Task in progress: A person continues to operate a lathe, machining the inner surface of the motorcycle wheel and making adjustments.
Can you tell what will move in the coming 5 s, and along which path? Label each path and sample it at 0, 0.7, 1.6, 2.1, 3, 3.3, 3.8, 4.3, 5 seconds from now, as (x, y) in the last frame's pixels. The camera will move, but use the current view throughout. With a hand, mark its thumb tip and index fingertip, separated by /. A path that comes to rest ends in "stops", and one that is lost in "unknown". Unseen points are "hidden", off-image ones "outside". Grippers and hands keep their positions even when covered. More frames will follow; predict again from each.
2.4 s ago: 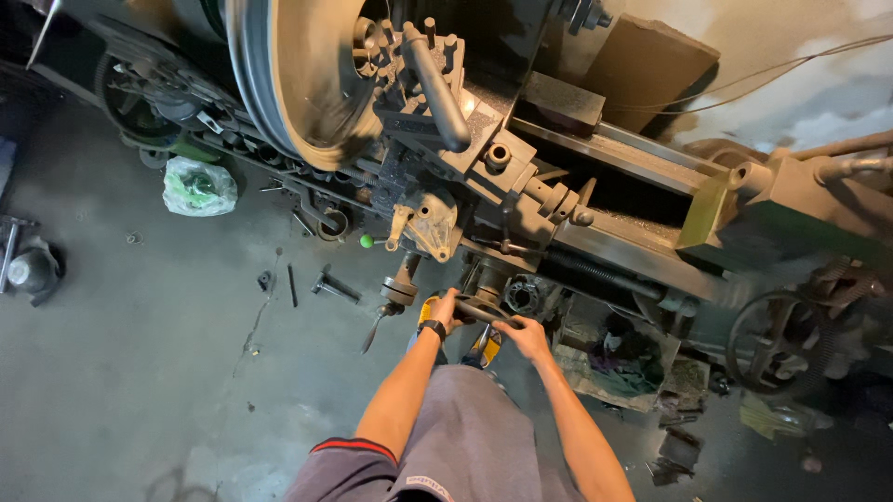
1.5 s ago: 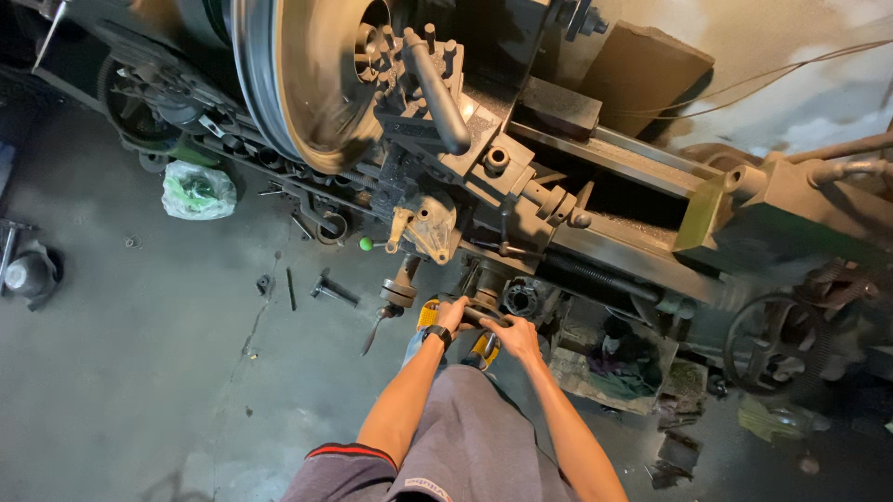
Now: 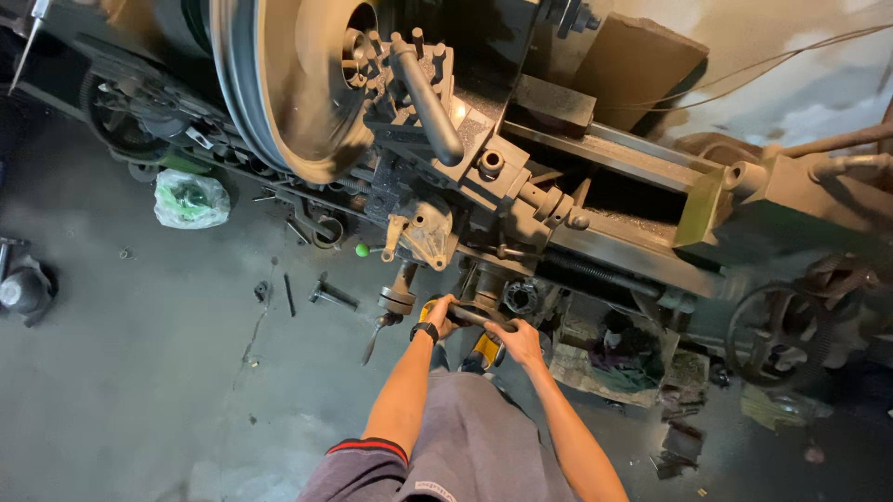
left hand: (469, 305)/(463, 307) (463, 302)/(459, 305) (481, 331)/(470, 311) (492, 337)/(464, 325) (505, 343)/(468, 324) (510, 345)/(470, 320) (516, 349)/(477, 320) (491, 333)/(472, 314) (505, 341)/(481, 324)
right hand: (487, 328)/(503, 335) (484, 326)/(502, 338) (507, 318)/(512, 319) (508, 321)/(513, 324) (512, 319)/(518, 326) (499, 314)/(507, 318) (510, 319)/(515, 315) (509, 317)/(515, 318) (520, 315)/(523, 325)

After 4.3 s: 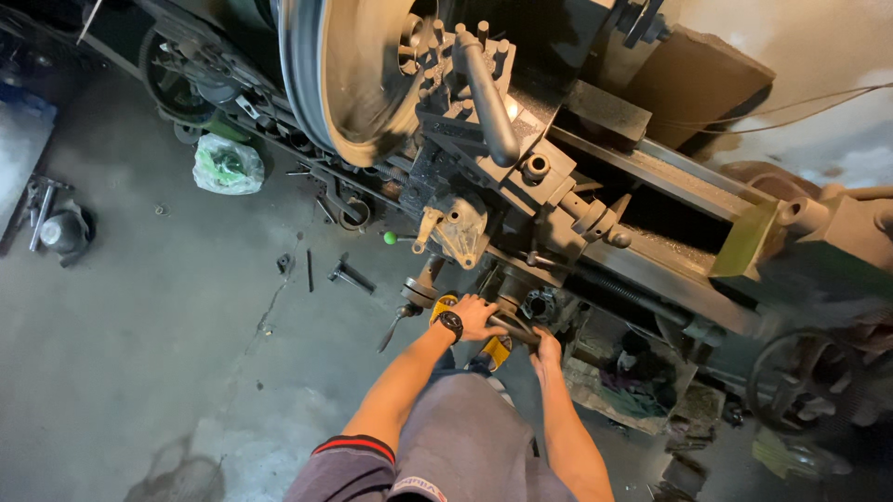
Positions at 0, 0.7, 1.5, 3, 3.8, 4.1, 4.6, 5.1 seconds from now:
left hand: (512, 339)/(494, 317) (524, 349)/(502, 328) (531, 352)/(511, 326) (526, 352)/(491, 329) (535, 356)/(498, 322) (532, 358)/(501, 328) (514, 343)/(497, 314) (525, 349)/(501, 322)
right hand: (530, 325)/(536, 327) (542, 325)/(542, 335) (527, 330)/(535, 326) (545, 323)/(543, 336) (526, 326)/(533, 325) (513, 341)/(525, 327) (534, 322)/(538, 332) (538, 323)/(538, 332)

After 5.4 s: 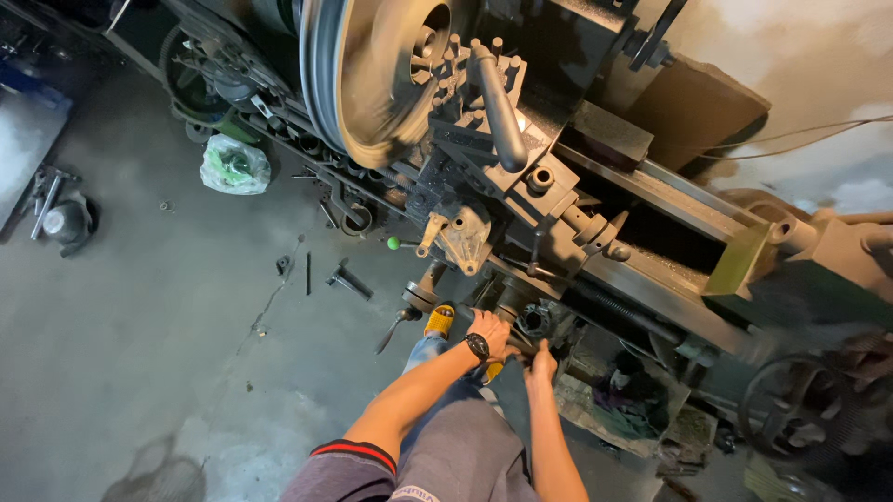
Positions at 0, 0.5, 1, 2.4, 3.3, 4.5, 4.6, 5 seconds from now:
right hand: (549, 338)/(539, 349) (530, 328)/(532, 342) (530, 338)/(532, 346) (542, 335)/(540, 348) (529, 338)/(534, 347) (537, 336)/(542, 349) (537, 334)/(544, 351) (520, 337)/(527, 341)

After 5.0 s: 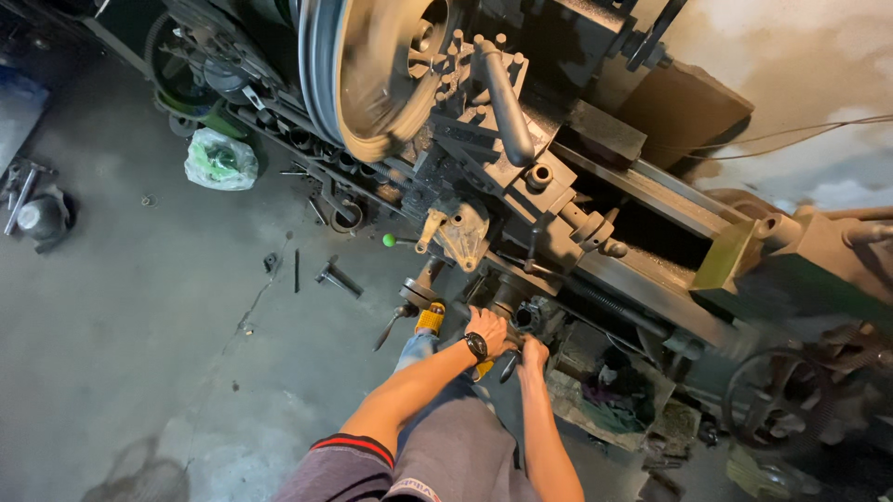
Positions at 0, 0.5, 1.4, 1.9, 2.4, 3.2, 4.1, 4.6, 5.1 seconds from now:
left hand: (520, 352)/(498, 330) (524, 355)/(505, 330) (507, 345)/(491, 318) (516, 352)/(492, 324) (523, 358)/(498, 328) (502, 342)/(483, 320) (518, 351)/(498, 327) (524, 355)/(504, 329) (529, 356)/(513, 330)
right hand: (516, 332)/(522, 337) (522, 337)/(524, 338) (521, 336)/(525, 340) (528, 332)/(530, 341) (520, 330)/(522, 332) (525, 328)/(530, 337) (542, 333)/(537, 345) (524, 337)/(527, 338) (524, 335)/(528, 341)

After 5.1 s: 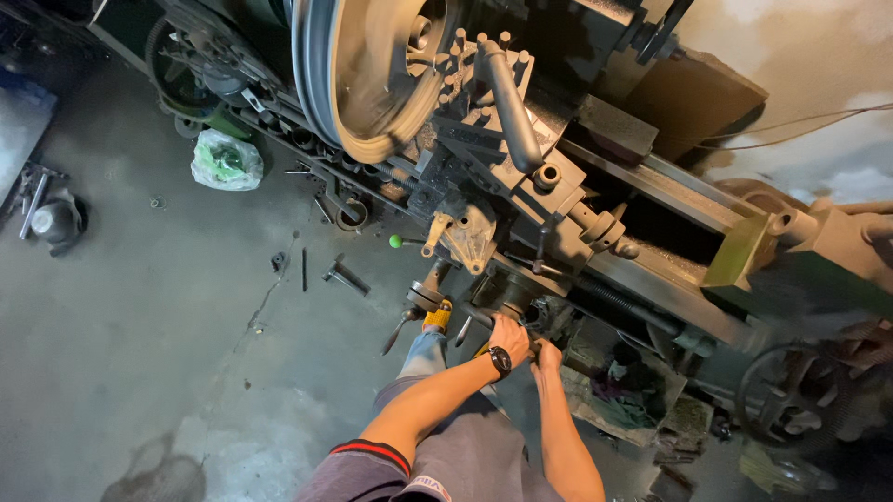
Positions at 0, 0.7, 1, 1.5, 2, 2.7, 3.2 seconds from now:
left hand: (537, 358)/(520, 332) (514, 346)/(499, 322) (522, 349)/(502, 327) (530, 355)/(506, 333) (534, 359)/(514, 328) (432, 319)/(410, 289) (432, 308)/(439, 305)
right hand: (532, 336)/(537, 342) (534, 340)/(538, 342) (535, 334)/(536, 340) (533, 332)/(535, 335) (532, 339)/(538, 342) (519, 340)/(532, 342) (505, 339)/(524, 337)

